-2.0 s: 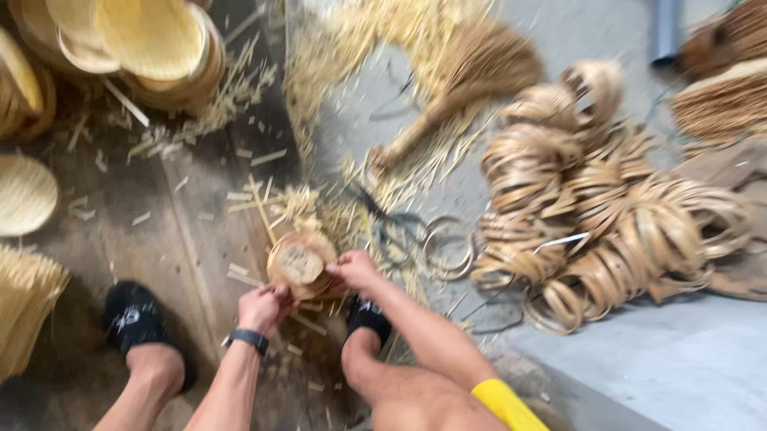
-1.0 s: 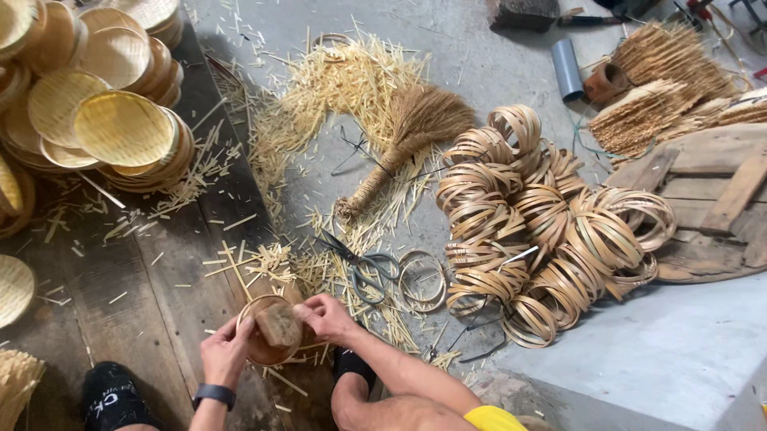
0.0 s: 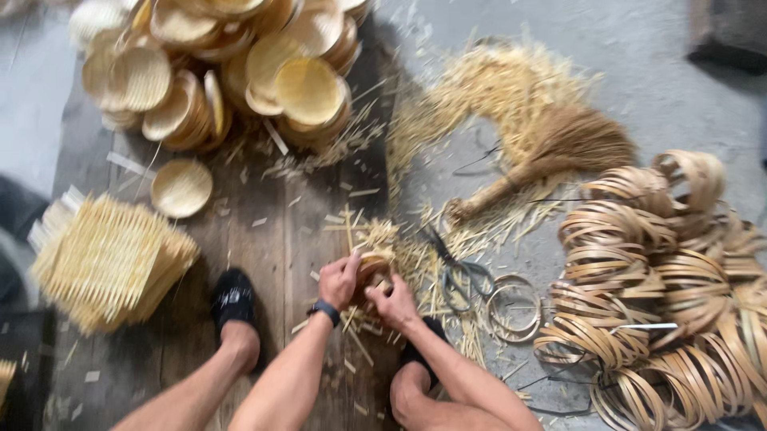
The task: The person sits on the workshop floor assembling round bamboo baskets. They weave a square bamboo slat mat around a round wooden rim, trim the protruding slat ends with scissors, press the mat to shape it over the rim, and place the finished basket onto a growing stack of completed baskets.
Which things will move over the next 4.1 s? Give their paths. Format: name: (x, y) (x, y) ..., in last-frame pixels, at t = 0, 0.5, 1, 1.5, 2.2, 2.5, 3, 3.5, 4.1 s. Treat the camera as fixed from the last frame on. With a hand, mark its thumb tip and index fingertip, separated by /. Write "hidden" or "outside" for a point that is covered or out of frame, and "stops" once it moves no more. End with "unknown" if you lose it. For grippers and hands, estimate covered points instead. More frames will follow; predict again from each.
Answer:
round wooden mold with block base: (376, 277) (398, 289) (375, 291) (358, 292) (352, 292) (353, 294) hidden hidden hidden
small round woven bamboo basket: (373, 265) (281, 185) hidden hidden hidden hidden hidden hidden hidden
woven bamboo slat mat: hidden hidden hidden hidden hidden (271, 219) (355, 296) (352, 296) (349, 291)
left hand: (358, 252)/(358, 259) (256, 191)/(263, 189) (354, 276)/(359, 283) (211, 260)/(186, 246) (197, 260)/(185, 243) (269, 268)/(275, 248) (332, 296)/(322, 284) (325, 292)/(318, 288) (325, 291)/(316, 285)
right hand: (371, 291)/(379, 285) (412, 288)/(410, 293) (398, 286)/(387, 286) (371, 291)/(370, 286) (385, 293)/(379, 295) (394, 284)/(385, 286) (378, 296)/(386, 291) (378, 293)/(386, 289) (465, 303)/(497, 295)

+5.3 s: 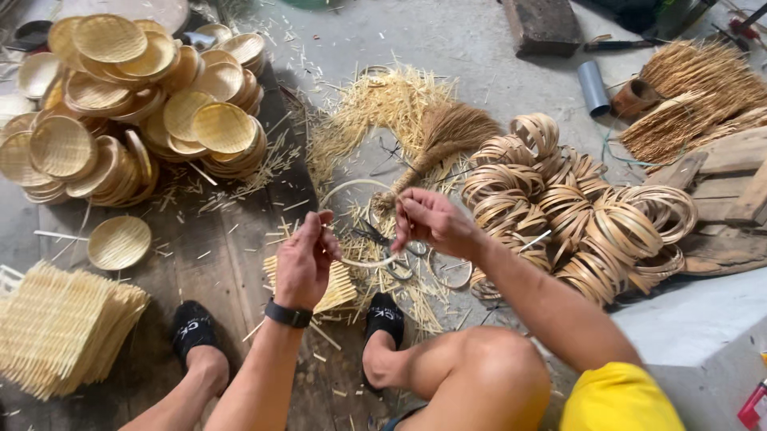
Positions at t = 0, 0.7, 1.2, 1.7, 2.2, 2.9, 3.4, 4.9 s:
thin bamboo rim hoop: (362, 224) (330, 262) (335, 305) (334, 292) (312, 257) (310, 269) (312, 283) (314, 283)
left hand: (310, 221)/(328, 220) (281, 247)/(303, 244) (279, 231)/(300, 268) (275, 230)/(303, 257) (276, 221)/(279, 238) (274, 260)/(272, 263) (283, 289)/(279, 285) (286, 273)/(280, 272)
right hand: (405, 207)/(397, 213) (324, 221)/(314, 204) (302, 277)/(301, 266) (301, 259)/(301, 247) (332, 213)/(334, 233) (333, 254)/(336, 251) (337, 268)/(337, 264) (332, 262)/(339, 269)

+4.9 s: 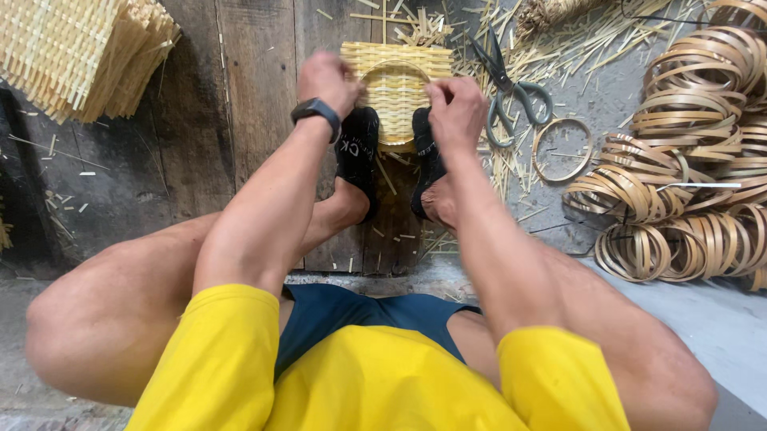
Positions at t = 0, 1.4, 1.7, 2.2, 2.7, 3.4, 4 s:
round wooden mold with block base: hidden hidden hidden hidden (394, 104) (394, 88) (403, 89)
woven bamboo slat mat: (394, 93) (393, 103) (386, 111) (394, 97) (390, 98) (389, 83) (397, 83)
thin bamboo rim hoop: (394, 103) (395, 100) (387, 106) (396, 99) (396, 104) (394, 87) (402, 87)
large metal scissors: (509, 90) (509, 90) (509, 90) (509, 90) (509, 90) (508, 102) (466, 132)
left hand: (364, 74)/(356, 67) (389, 44)/(374, 34) (357, 72)/(352, 89) (377, 72)/(369, 58) (377, 140)/(382, 127) (396, 113)/(379, 59) (425, 107)/(377, 68)
right hand: (430, 87)/(434, 100) (395, 47)/(400, 57) (361, 62)/(385, 71) (510, 33)/(523, 25) (497, 125)/(521, 99) (471, 138)/(473, 144) (462, 153)/(490, 146)

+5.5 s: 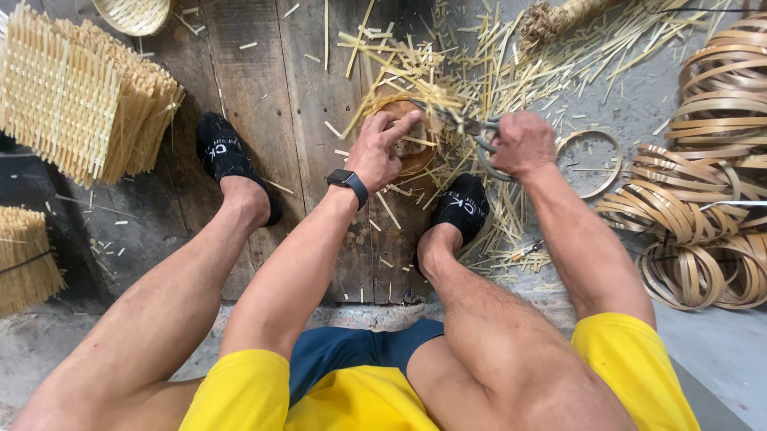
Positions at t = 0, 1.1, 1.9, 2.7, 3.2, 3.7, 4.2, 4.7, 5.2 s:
round wooden mold with block base: (405, 135) (402, 137) (401, 139) (395, 139) (386, 140) (405, 158) (400, 146) (397, 144) (415, 148)
woven bamboo slat mat: (403, 128) (401, 133) (398, 135) (394, 138) (387, 139) (407, 144) (401, 150) (398, 148) (405, 131)
thin bamboo rim hoop: (403, 134) (401, 136) (398, 136) (394, 138) (387, 139) (407, 144) (401, 149) (398, 146) (405, 131)
large metal scissors: (473, 127) (463, 126) (463, 124) (449, 127) (509, 109) (509, 99) stops
left hand: (391, 158)/(417, 112) (416, 163)/(411, 106) (392, 164)/(410, 123) (392, 168)/(412, 138) (370, 120)/(361, 108) (394, 118)/(393, 109) (381, 152)/(385, 143) (385, 155)/(389, 151) (403, 131)/(398, 125)
right hand: (495, 136)/(506, 132) (482, 144)/(503, 128) (478, 144)/(500, 129) (469, 141)/(489, 128) (500, 136)/(536, 121) (427, 128)/(428, 122) (430, 143)/(427, 148) (422, 158)/(420, 163) (404, 152)/(418, 143)

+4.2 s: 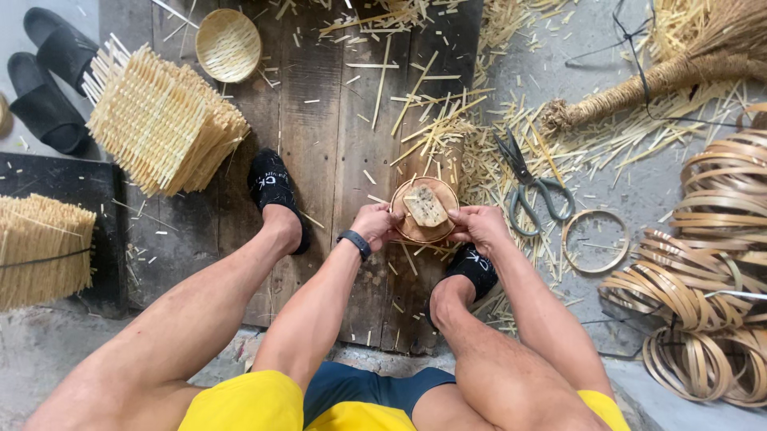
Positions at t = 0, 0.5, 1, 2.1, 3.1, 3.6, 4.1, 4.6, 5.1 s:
round wooden mold with block base: (424, 208) (421, 206) (440, 212) (448, 221) (410, 186) (411, 186) hidden hidden hidden
woven bamboo slat mat: (424, 212) (422, 209) (432, 196) hidden hidden hidden hidden hidden hidden
thin bamboo rim hoop: (424, 211) (422, 208) (432, 196) hidden hidden hidden hidden hidden hidden
woven bamboo slat mat: hidden hidden hidden hidden (148, 108) (115, 109) (413, 190) (409, 203) (417, 207)
woven bamboo slat mat: hidden hidden hidden hidden hidden (142, 117) (315, 123) stops
thin bamboo rim hoop: (596, 241) (596, 241) (596, 241) (596, 241) (596, 241) (596, 241) (596, 241) (596, 241) (614, 261)
left hand: (407, 211)/(411, 203) (410, 214)/(414, 211) (432, 196)/(427, 190) outside (220, 128)/(168, 93) (160, 86)/(167, 94) (403, 235)/(402, 212) (375, 205)/(369, 198) (369, 197)/(354, 171)
right hand: (451, 209)/(448, 214) (442, 222)/(440, 226) (429, 214)/(443, 208) (461, 217)/(457, 216) (434, 200)/(427, 194) (463, 185)/(457, 180) (444, 200)/(451, 190) (448, 207)/(456, 195) (567, 258)/(572, 258)

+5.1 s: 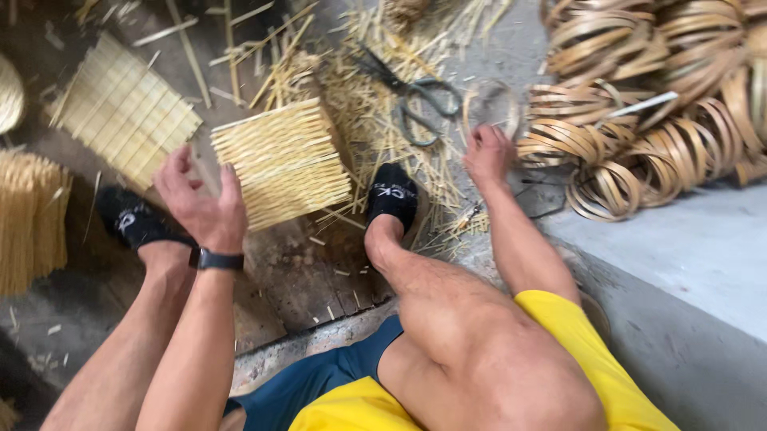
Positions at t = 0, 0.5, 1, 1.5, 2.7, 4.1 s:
thin bamboo rim hoop: (491, 114) (457, 298) (345, 328) (178, 219) (265, 159) (262, 164)
left hand: (233, 166)/(196, 146) (270, 162)/(298, 168) (207, 139)/(257, 198) (175, 92)/(198, 115) (249, 150)/(245, 139) (257, 129)/(244, 120)
right hand: (468, 133)/(471, 131) (328, 171)/(345, 157) (255, 205)/(258, 194) (303, 64)/(297, 98) (327, 126)/(327, 117) (333, 121)/(339, 131)

